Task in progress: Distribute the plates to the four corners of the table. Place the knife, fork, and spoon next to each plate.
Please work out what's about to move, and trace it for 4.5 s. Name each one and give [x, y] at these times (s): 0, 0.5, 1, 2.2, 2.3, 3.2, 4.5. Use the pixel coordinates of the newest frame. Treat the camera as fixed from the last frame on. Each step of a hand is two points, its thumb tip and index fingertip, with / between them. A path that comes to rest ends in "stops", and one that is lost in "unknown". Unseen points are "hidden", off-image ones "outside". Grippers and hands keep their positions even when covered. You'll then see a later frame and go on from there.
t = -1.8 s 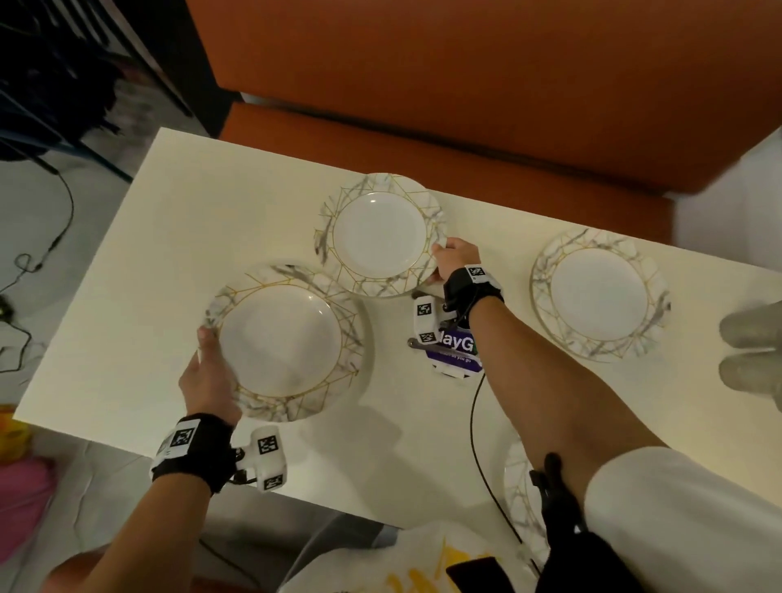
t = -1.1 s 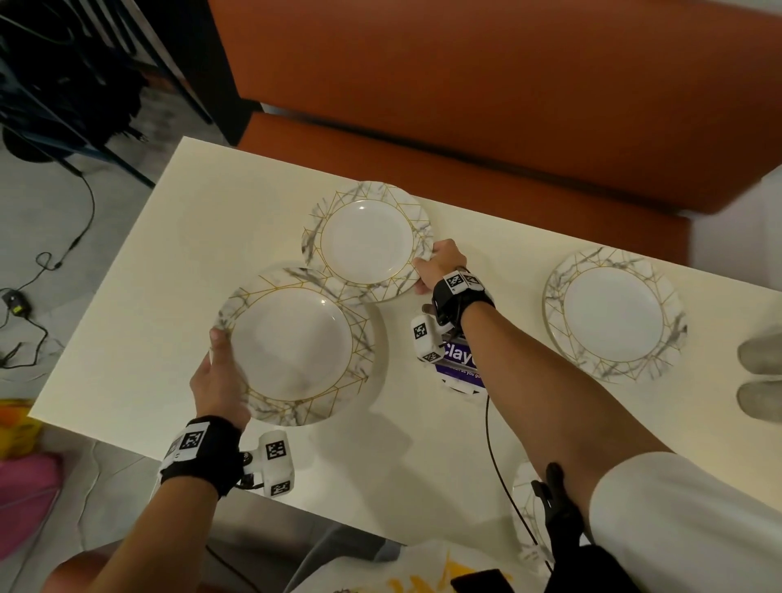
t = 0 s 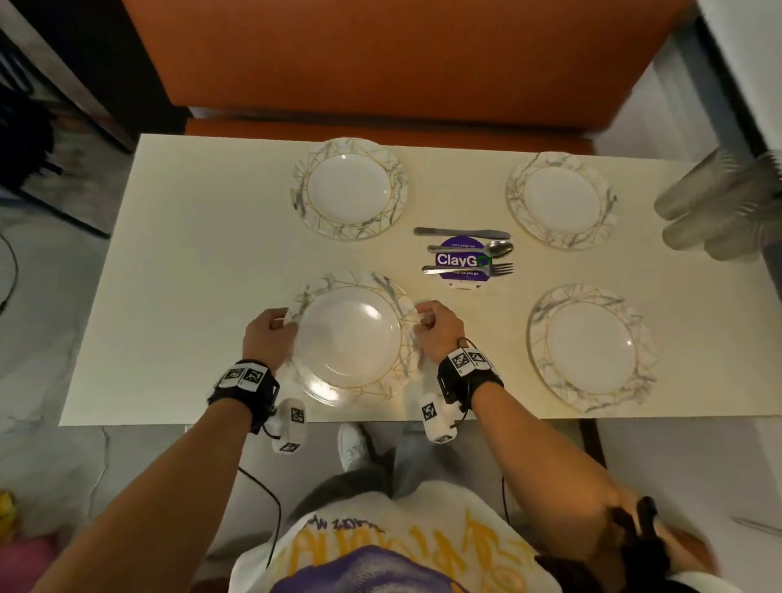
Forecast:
silver table knife: [462, 232] [462, 232] [462, 232] [464, 236] [464, 236] [463, 198] [373, 313]
left hand: [292, 330]/[291, 317] [277, 336]/[284, 317] [309, 300]/[314, 288] [450, 231]/[454, 231] [449, 233]/[453, 231] [446, 212]/[447, 210] [378, 330]/[377, 324]
right hand: [423, 327]/[416, 311] [413, 342]/[410, 325] [453, 314]/[440, 303] [490, 239]/[482, 229] [488, 243]/[481, 231] [484, 184]/[481, 171] [420, 344]/[432, 349]

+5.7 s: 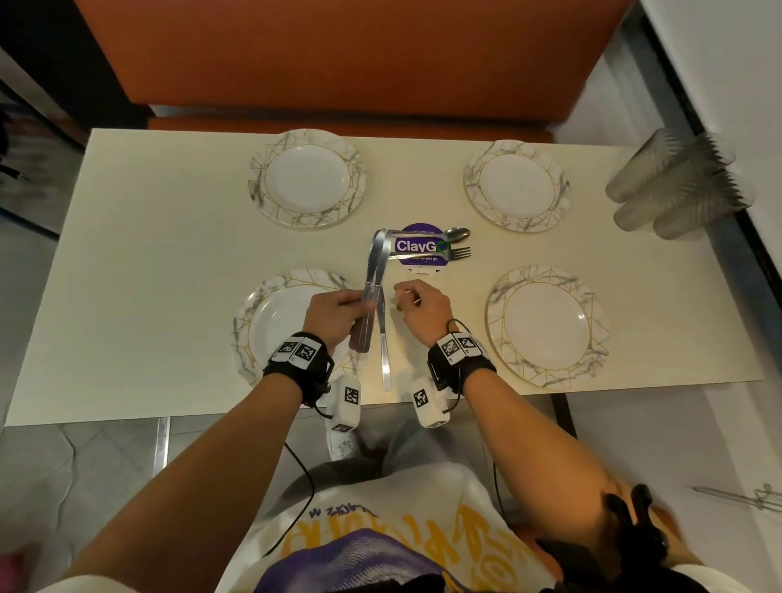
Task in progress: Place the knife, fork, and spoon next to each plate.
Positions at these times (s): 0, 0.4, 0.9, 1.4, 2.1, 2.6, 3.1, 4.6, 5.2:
silver table knife: hidden [482, 266] [626, 298] [619, 325] [615, 331] hidden hidden hidden hidden
silver table knife: [371, 289] [463, 274] [567, 279] [573, 281] [578, 281] [569, 267] [501, 255] [519, 172] [527, 169]
left hand: [374, 304]/[374, 296] [464, 293]/[464, 287] [560, 297]/[560, 291] [561, 297]/[567, 290] [568, 295]/[576, 289] [552, 285]/[556, 281] [481, 278]/[488, 268] [451, 186]/[453, 177] [450, 186]/[446, 165]
right hand: [400, 292]/[396, 290] [473, 269]/[468, 273] [620, 296]/[619, 285] [612, 323]/[622, 323] [618, 327]/[606, 303] [609, 265]/[602, 253] [525, 218]/[522, 217] [532, 210]/[523, 204] [539, 207]/[531, 199]

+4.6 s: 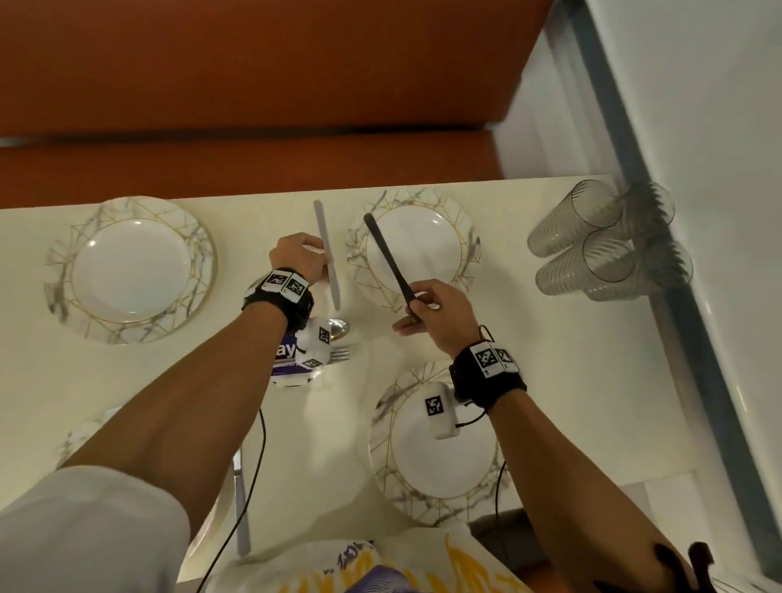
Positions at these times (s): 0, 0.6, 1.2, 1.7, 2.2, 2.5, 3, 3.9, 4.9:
silver table knife: [392, 264] [404, 258] [392, 256] [259, 260] [31, 278] [18, 285] [45, 286] [40, 272] [40, 272]
silver spoon: [332, 328] [332, 328] [332, 328] [332, 328] [332, 328] [332, 328] [332, 328] [332, 328] [306, 317]
left hand: [327, 262]/[328, 250] [329, 258]/[324, 230] [326, 256]/[325, 229] [258, 277]/[261, 266] [18, 295]/[25, 281] outside/[15, 285] [30, 287]/[23, 269] [39, 285]/[53, 267] [284, 324]/[291, 314]
right hand: [418, 305]/[408, 295] [428, 297]/[420, 286] [415, 297]/[408, 285] [279, 309]/[279, 300] [126, 360]/[106, 354] [135, 345]/[118, 340] [157, 335]/[148, 333] [216, 344]/[202, 341] [335, 303]/[338, 303]

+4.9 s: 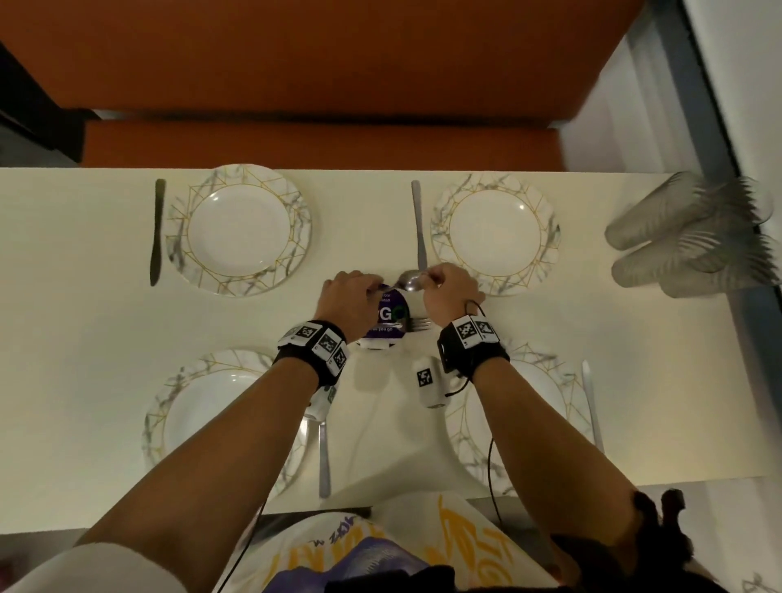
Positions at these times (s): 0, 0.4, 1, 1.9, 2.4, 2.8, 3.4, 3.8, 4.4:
silver spoon: hidden hidden [344, 386] [347, 425] stops
silver spoon: hidden hidden hidden hidden hidden hidden [590, 388] [617, 412] [621, 419]
silver spoon: [393, 285] [369, 280] [309, 376] [279, 399] [288, 399] [354, 390] [514, 376] [535, 366] [533, 370]
left hand: [376, 289]/[379, 281] [370, 288]/[376, 286] [311, 395]/[314, 392] [279, 417]/[283, 416] [279, 423]/[293, 417] [354, 423]/[355, 422] [534, 398]/[536, 399] [557, 385]/[558, 383] [552, 389]/[560, 384]
right hand: [424, 274]/[425, 275] [389, 246]/[400, 237] [346, 369]/[347, 378] [346, 416]/[357, 418] [358, 417]/[359, 420] [365, 407]/[367, 406] [592, 385]/[583, 386] [625, 409]/[611, 408] [621, 414]/[618, 421]

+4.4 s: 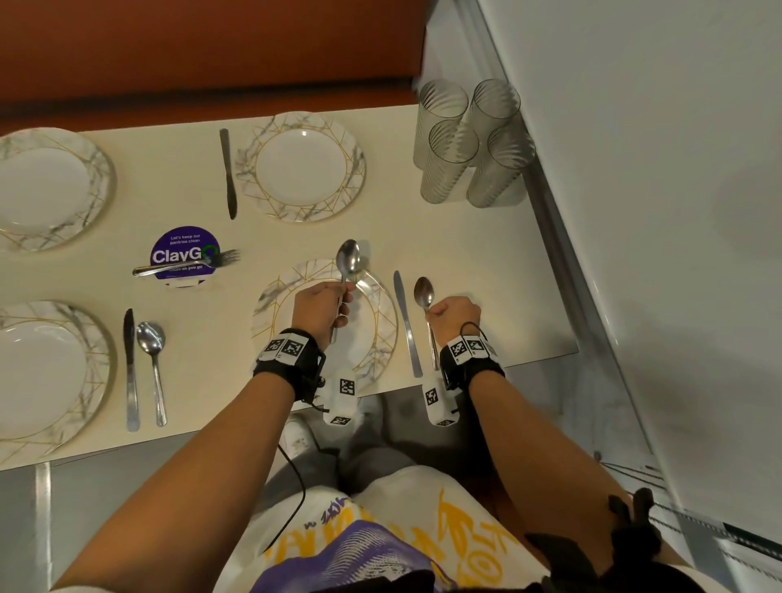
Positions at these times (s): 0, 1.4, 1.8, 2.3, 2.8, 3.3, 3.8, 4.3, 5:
silver spoon: [342, 286] [290, 268] [192, 199] [203, 188] [232, 195] [248, 199] [250, 201] [254, 202] [219, 203]
left hand: [342, 293]/[353, 289] [282, 279]/[290, 267] [178, 196]/[181, 187] [199, 193]/[205, 185] [200, 172]/[200, 170] [210, 175]/[207, 181] [203, 187]/[204, 168] [201, 179]/[201, 162] [189, 192]/[200, 191]
right hand: [429, 315]/[429, 322] [295, 233]/[296, 236] [223, 214]/[220, 209] [210, 208]/[210, 204] [237, 213]/[233, 211] [256, 217]/[252, 213] [258, 220]/[253, 216] [258, 220]/[256, 218] [229, 223]/[227, 222]

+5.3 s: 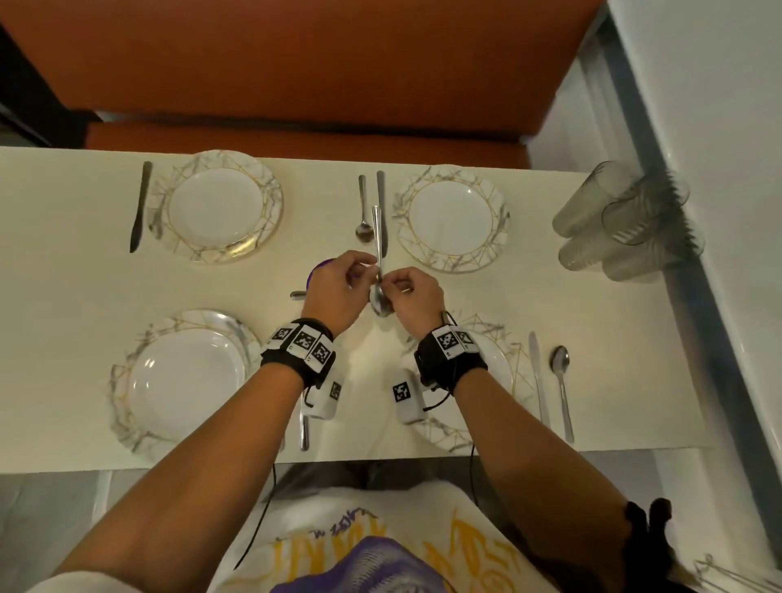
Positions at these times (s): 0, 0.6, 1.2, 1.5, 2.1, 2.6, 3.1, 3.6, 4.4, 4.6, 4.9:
silver spoon: [379, 265] [225, 254] [110, 209] [116, 204] stops
bunch of silver forks: [301, 295] [301, 295] [301, 295] [301, 295] [301, 295] [301, 295] [301, 295] [337, 288] [339, 270] [303, 272] [228, 319]
left hand: [373, 269]/[374, 263] [223, 271]/[225, 264] [101, 216]/[110, 215] [109, 211]/[113, 219] [120, 215]/[120, 192] [116, 212]/[118, 190] [155, 209]/[164, 200] [308, 279]/[314, 275] [326, 281]/[333, 279] [294, 289]/[302, 285] [226, 328]/[230, 322]
right hand: [385, 283]/[385, 281] [235, 279]/[228, 274] [200, 287]/[184, 279] [207, 276]/[194, 271] [213, 276]/[201, 272] [216, 278]/[200, 274] [258, 278]/[250, 274] [369, 286]/[377, 277] [371, 249]/[373, 249] [316, 256]/[324, 261] [256, 298]/[253, 300]

